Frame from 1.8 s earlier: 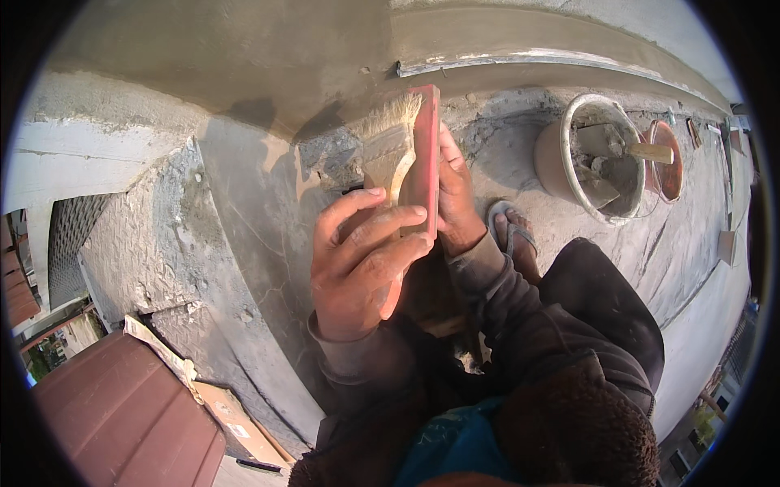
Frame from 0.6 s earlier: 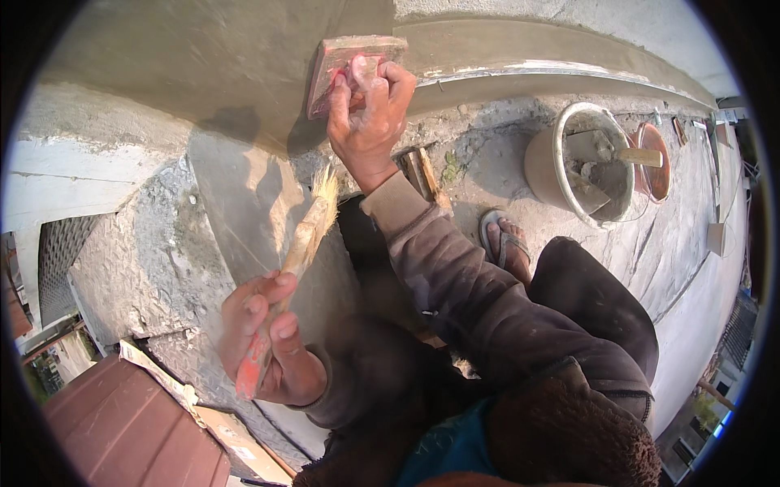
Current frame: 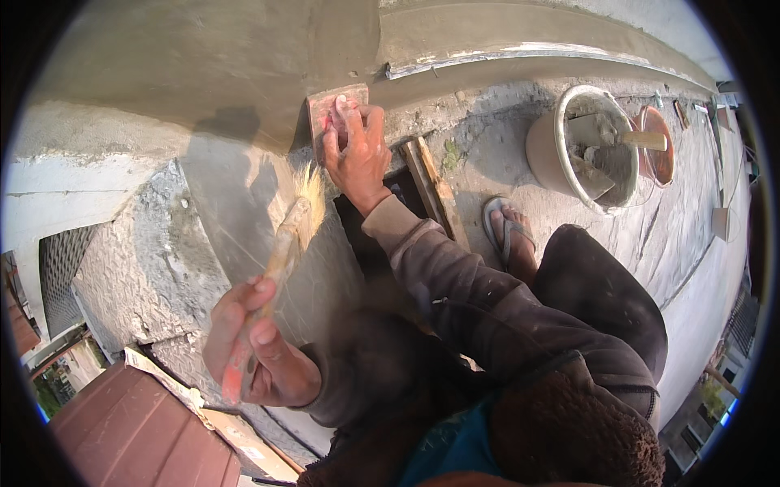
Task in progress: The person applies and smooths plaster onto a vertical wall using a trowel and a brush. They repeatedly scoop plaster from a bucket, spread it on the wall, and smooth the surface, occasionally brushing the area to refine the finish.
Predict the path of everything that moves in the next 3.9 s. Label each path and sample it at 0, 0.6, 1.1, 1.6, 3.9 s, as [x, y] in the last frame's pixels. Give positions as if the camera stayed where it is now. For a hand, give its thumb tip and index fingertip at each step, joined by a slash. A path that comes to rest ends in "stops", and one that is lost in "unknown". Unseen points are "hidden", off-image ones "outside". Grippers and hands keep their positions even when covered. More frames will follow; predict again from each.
red rectangular plastering float: [338, 119] [415, 6] outside hidden hidden
wooden-handled paintbrush: [286, 250] [317, 228] [328, 226] [312, 235] [277, 289]
left hand: [256, 328]/[220, 293] [292, 271]/[269, 252] [310, 257]/[289, 241] [293, 260]/[269, 240] [231, 357]/[202, 329]
right hand: [331, 132]/[340, 101] [432, 10]/outside outside unknown

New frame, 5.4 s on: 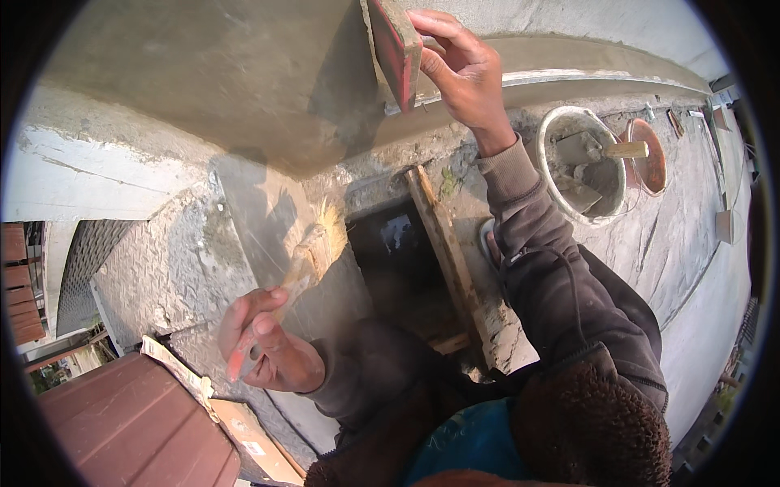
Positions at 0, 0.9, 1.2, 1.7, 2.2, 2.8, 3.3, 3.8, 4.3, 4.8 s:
red rectangular plastering float: [396, 46] [353, 29] [337, 24] [339, 116] [353, 120] [425, 97] [398, 82] [395, 79] [400, 76] [374, 55]
wooden-handled paintbrush: [303, 270] [302, 266] [294, 278] [289, 284] [284, 292] [302, 279] [304, 278] [304, 277] [308, 278] [297, 282]
left hand: [253, 322]/[232, 298] [256, 319]/[231, 297] [245, 331]/[231, 306] [237, 343]/[213, 317] [229, 352]/[252, 326] [245, 335]/[251, 315] [252, 330]/[254, 308] [262, 328]/[234, 304] [264, 328]/[236, 302] [238, 334]/[257, 315]

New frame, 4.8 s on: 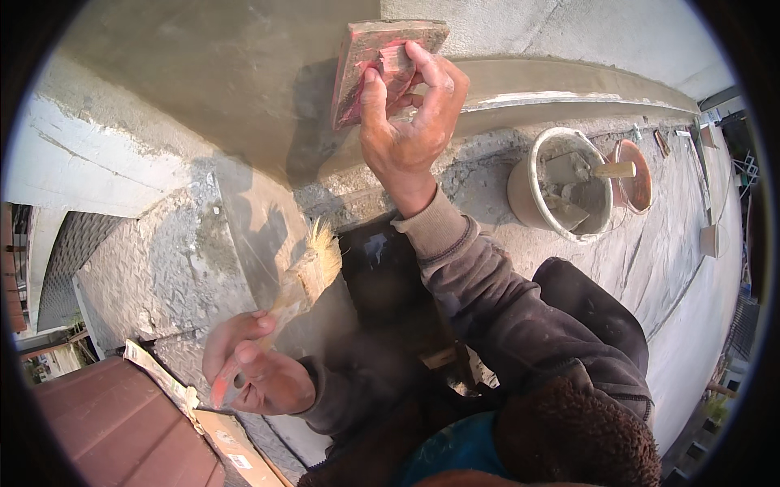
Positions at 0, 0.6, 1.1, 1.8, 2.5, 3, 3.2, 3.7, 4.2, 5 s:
red rectangular plastering float: [385, 68] [365, 53] [367, 174] [346, 151] [330, 133] [648, 133] [667, 164] [615, 184] [644, 174] [675, 159]
wooden-handled paintbrush: [296, 292] [294, 290] [312, 262] [291, 278] [282, 281] [315, 240] [357, 225] [399, 218] [422, 214] [414, 224]
left hand: [235, 344]/[253, 325] [229, 339]/[253, 324] [269, 321]/[245, 296] [234, 333]/[218, 309] [224, 340]/[208, 317] [262, 271]/[244, 253] [324, 238]/[305, 222] [374, 216]/[366, 208] [417, 219]/[407, 207] [352, 245]/[356, 231]
right hand: [373, 77]/[412, 45] [350, 68]/[380, 36] [370, 177]/[383, 135] outside [329, 148]/[330, 129] [678, 89]/[654, 50] [683, 158]/[675, 146] [616, 178]/[619, 181] [649, 172]/[655, 169] [678, 164]/[681, 160]

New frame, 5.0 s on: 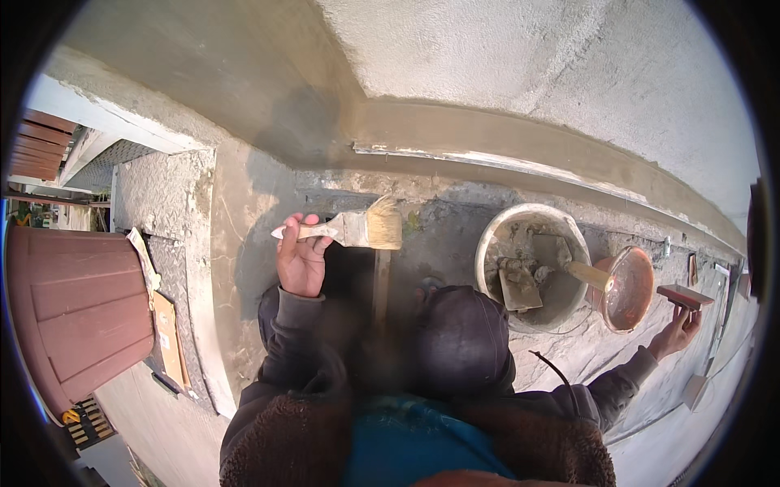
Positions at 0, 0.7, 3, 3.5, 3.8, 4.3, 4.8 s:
red rectangular plastering float: [685, 297] [357, 93] [253, 53] [302, 92] [324, 110] [305, 191] [318, 111]
wooden-handled paintbrush: [345, 229] [321, 239] [301, 250] [301, 254] [291, 265] [286, 272] [276, 282]
left hand: [286, 223]/[296, 215] [275, 248]/[283, 238] [257, 257]/[266, 247] [257, 258]/[266, 248] [248, 269]/[259, 257] [236, 281]/[244, 269] [228, 290]/[231, 278]
right hand: [685, 305]/[692, 301] [361, 99]/[371, 55] [281, 61]/[244, 60] outside/[190, 9] [334, 129]/[327, 128] [317, 210]/[300, 195] [302, 120]/[337, 104]

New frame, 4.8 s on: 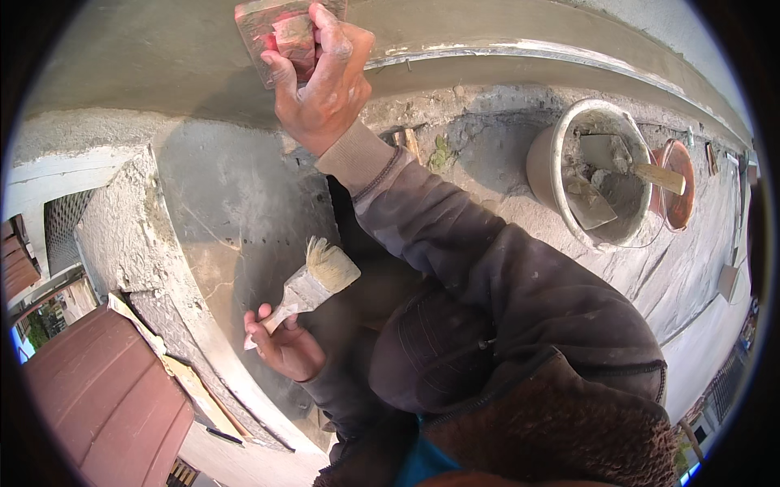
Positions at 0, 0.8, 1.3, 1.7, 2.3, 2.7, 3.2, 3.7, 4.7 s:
red rectangular plastering float: [288, 34] [306, 67] [306, 75] [331, 129] [298, 65] [265, 41] [345, 219] [529, 163] [609, 209]
wooden-handled paintbrush: [302, 291] [306, 299] [308, 292] [302, 272] [308, 277] [308, 287] [297, 275] [298, 272] [299, 262]
left hand: [247, 330]/[245, 309] [248, 342]/[244, 323] [249, 339]/[245, 320] [255, 334]/[249, 314] [258, 337]/[252, 319] [257, 348]/[250, 328] [249, 337]/[246, 317] [253, 316]/[245, 298] [254, 294]/[245, 281]
right hand: [266, 59]/[319, 11] [287, 87]/[330, 51] [293, 92]/[328, 59] [329, 154]/[356, 108] [283, 79]/[315, 45] [257, 52]/[289, 16] [358, 228]/[348, 198] [537, 152]/[516, 98] [602, 195]/[595, 193]

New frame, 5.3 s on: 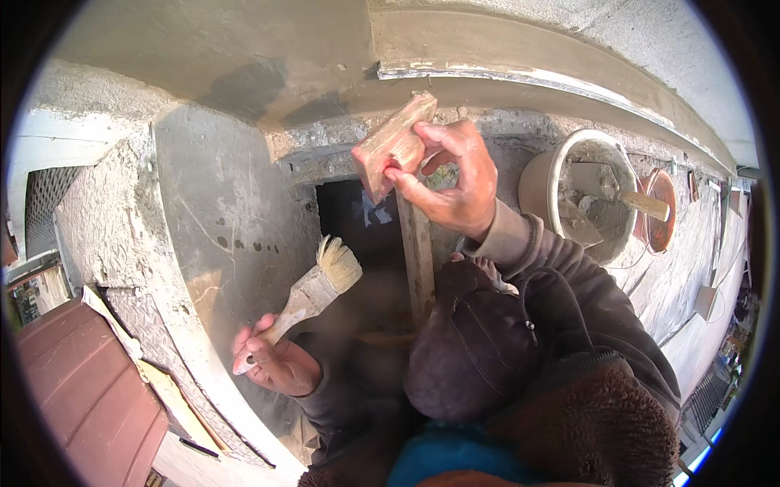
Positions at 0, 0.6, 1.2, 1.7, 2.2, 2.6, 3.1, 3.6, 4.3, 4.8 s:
red rectangular plastering float: [392, 144] [319, 95] [322, 96] [321, 125] [314, 107] [323, 79] [338, 55] [312, 91] [313, 70] [314, 93]
right hand: [395, 172]/[417, 122] [314, 115]/[339, 85] [316, 117]/[337, 87] [312, 135]/[335, 107] [309, 119]/[342, 92] [307, 99]/[342, 69] [320, 68]/[374, 43] [300, 110]/[347, 74] [306, 88]/[341, 65] [309, 113]/[338, 89]

